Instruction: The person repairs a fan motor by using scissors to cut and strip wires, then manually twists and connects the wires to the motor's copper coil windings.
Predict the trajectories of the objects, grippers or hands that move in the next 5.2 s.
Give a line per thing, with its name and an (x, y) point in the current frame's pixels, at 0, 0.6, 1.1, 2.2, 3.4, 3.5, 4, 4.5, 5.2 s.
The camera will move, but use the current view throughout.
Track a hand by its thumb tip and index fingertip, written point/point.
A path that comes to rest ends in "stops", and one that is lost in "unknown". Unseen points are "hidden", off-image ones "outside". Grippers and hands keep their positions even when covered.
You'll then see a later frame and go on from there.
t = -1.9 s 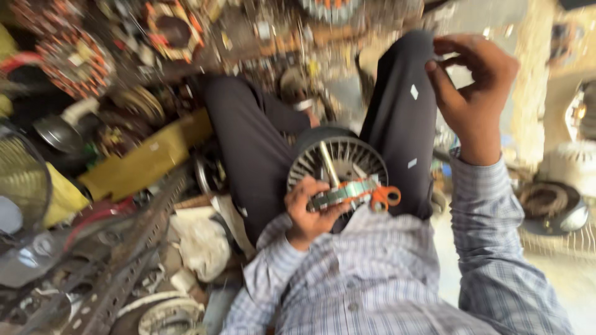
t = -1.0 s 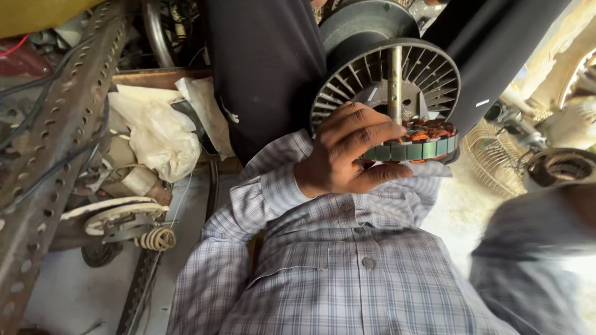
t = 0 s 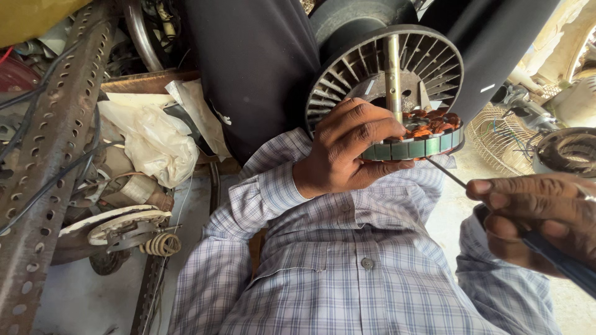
fan motor stator with copper coils and shaft: (412, 140) (413, 138) (425, 136) stops
blue-handled screwdriver: (521, 231) (523, 217) (484, 69) (457, 75) stops
small white insulation paper piece: hidden hidden hidden (375, 183) (393, 197) (394, 199) (396, 201) (409, 202) (416, 202)
left hand: (414, 170)/(402, 129) (413, 166)/(401, 128) (310, 137)/(306, 130) (382, 197)/(369, 186) (397, 211)/(388, 202) (398, 214)/(390, 205) (399, 211)/(396, 204) (409, 213)/(400, 199) (418, 212)/(411, 204)
right hand: (562, 209)/(541, 166) (513, 190)/(520, 168) (491, 109)/(498, 96) (377, 189)/(382, 175) (404, 191)/(398, 182) (402, 193)/(397, 182) (393, 199)/(402, 187) (411, 203)/(422, 201) (421, 203)/(417, 188)

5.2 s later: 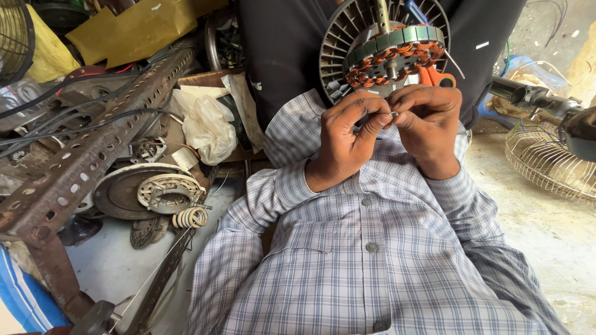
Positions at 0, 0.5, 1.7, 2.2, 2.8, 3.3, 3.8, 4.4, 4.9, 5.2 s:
fan motor stator with copper coils and shaft: (394, 53) (394, 53) (387, 56) (391, 58) (392, 58) (393, 70) (383, 48) (386, 54) (389, 51) (387, 58)
small white insulation paper piece: (393, 114) (382, 103) (451, 51) (462, 48) (453, 51) (452, 57) (416, 64) (434, 37) (440, 52) (439, 54)
left hand: (391, 112)/(387, 112) (376, 99)/(370, 91) (388, 71)/(363, 10) (385, 81)/(356, 26) (389, 66)/(373, 44) (402, 72)/(389, 43) (392, 61)/(383, 14) (385, 79)/(351, 39) (387, 65)/(364, 24) (382, 59)/(383, 36)
right hand: (399, 117)/(397, 110) (385, 111)/(391, 97) (452, 50)/(462, 45) (457, 50)/(467, 47) (452, 53)/(458, 50) (450, 58)/(457, 53) (415, 53)/(427, 53) (435, 35)/(447, 36) (438, 52)/(448, 47) (437, 51)/(449, 46)

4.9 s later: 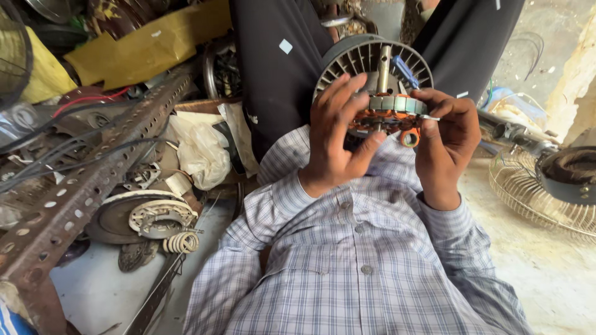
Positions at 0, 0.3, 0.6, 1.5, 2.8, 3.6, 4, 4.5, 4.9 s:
fan motor stator with copper coils and shaft: (384, 109) (381, 111) (374, 107) (365, 99) (364, 97) (362, 96) (367, 93) (390, 89) (378, 96)
small white insulation paper piece: (430, 117) (430, 119) (415, 102) (384, 112) (388, 115) (380, 112) (420, 120) (416, 117) (385, 107)
left hand: (383, 131)/(364, 94) (378, 123)/(380, 100) (372, 117)/(368, 101) (370, 112)/(367, 96) (368, 111)/(364, 95) (365, 107)/(363, 92) (369, 106)/(367, 81) (375, 95)/(365, 90) (374, 97)/(369, 89)
right hand: (428, 118)/(438, 113) (428, 117)/(438, 112) (412, 101)/(426, 96) (384, 114)/(393, 114) (397, 110)/(398, 113) (385, 106)/(388, 112) (428, 114)/(433, 115) (426, 113)/(430, 116) (390, 105)/(393, 110)

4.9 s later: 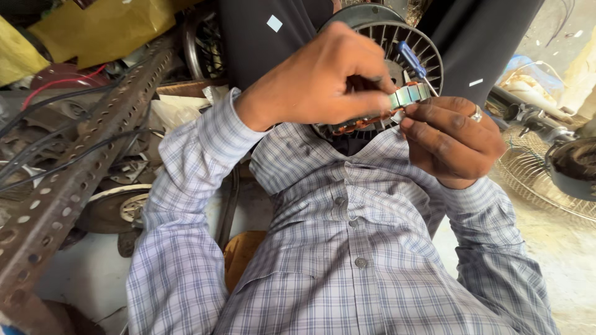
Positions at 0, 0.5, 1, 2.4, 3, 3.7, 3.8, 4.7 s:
fan motor stator with copper coils and shaft: (391, 102) (377, 98) (369, 98) stops
small white insulation paper piece: (399, 115) (394, 114) (386, 114) (401, 110) (393, 125) (393, 122) (392, 121) (400, 121)
left hand: (387, 105)/(381, 93) (376, 112)/(379, 87) (373, 114)/(367, 93) (374, 120)/(365, 108) (375, 118)/(366, 103) (373, 118)/(368, 98) stops
right hand: (404, 113)/(409, 121) (396, 108)/(404, 114) (393, 105)/(395, 113) (395, 111)/(404, 115) (396, 121)/(404, 128) (391, 129)/(393, 128) (389, 127)/(390, 128) (404, 119)/(411, 129)

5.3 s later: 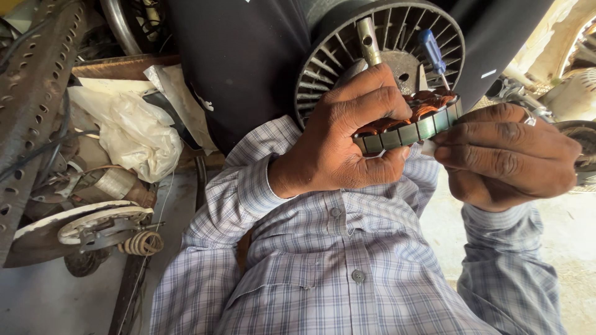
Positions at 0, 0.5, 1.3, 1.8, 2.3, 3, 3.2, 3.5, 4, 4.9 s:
fan motor stator with copper coils and shaft: (408, 126) (411, 124) (454, 119) (447, 121) (443, 124) (440, 138) (416, 160) (403, 172) (369, 197) (439, 177)
small white insulation paper piece: (428, 147) (429, 147) (444, 151) (439, 149) (432, 149) (477, 154) (497, 172) (445, 191) (450, 188) (458, 182)
left hand: (403, 151)/(402, 130) (404, 148)/(402, 126) (445, 147)/(428, 134) (445, 139)/(428, 129) (445, 145)/(431, 128) (416, 179)/(417, 134) (412, 219)/(403, 210) (408, 221)/(394, 219) (383, 205)/(368, 208) (429, 199)/(438, 165)
right hand: (447, 142)/(447, 148) (447, 139)/(450, 144) (458, 147)/(461, 147) (449, 138)/(451, 146) (449, 143)/(451, 144) (478, 139)/(490, 145) (494, 163)/(508, 161) (445, 190)/(456, 190) (382, 232)/(390, 239) (452, 180)/(471, 187)

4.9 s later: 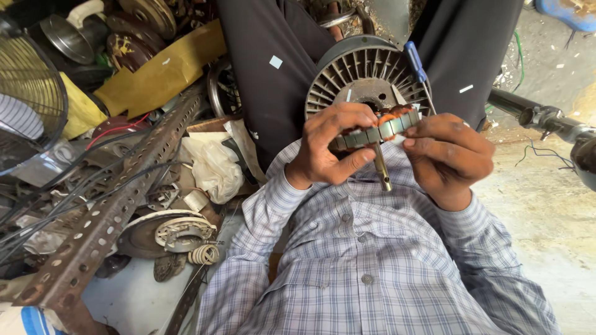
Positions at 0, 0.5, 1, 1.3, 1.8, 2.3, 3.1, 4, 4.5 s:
small white insulation paper piece: (399, 140) (391, 134) (384, 145) (385, 145) (383, 144) (379, 142) (407, 139) (396, 146) (378, 147)
left hand: (375, 152)/(369, 121) (370, 141)/(370, 115) (366, 147)/(370, 122) (368, 150)/(370, 129) (369, 149)/(367, 133) (367, 148)/(369, 125) (401, 153)/(379, 126) (400, 146)/(382, 122) (392, 150)/(380, 120)
right hand: (397, 140)/(409, 141) (401, 134)/(405, 136) (408, 145)/(397, 139) (407, 150)/(394, 143) (399, 149)/(389, 144) (391, 144)/(385, 142) (411, 134)/(419, 133) (397, 137)/(403, 142) (380, 143)/(386, 146)

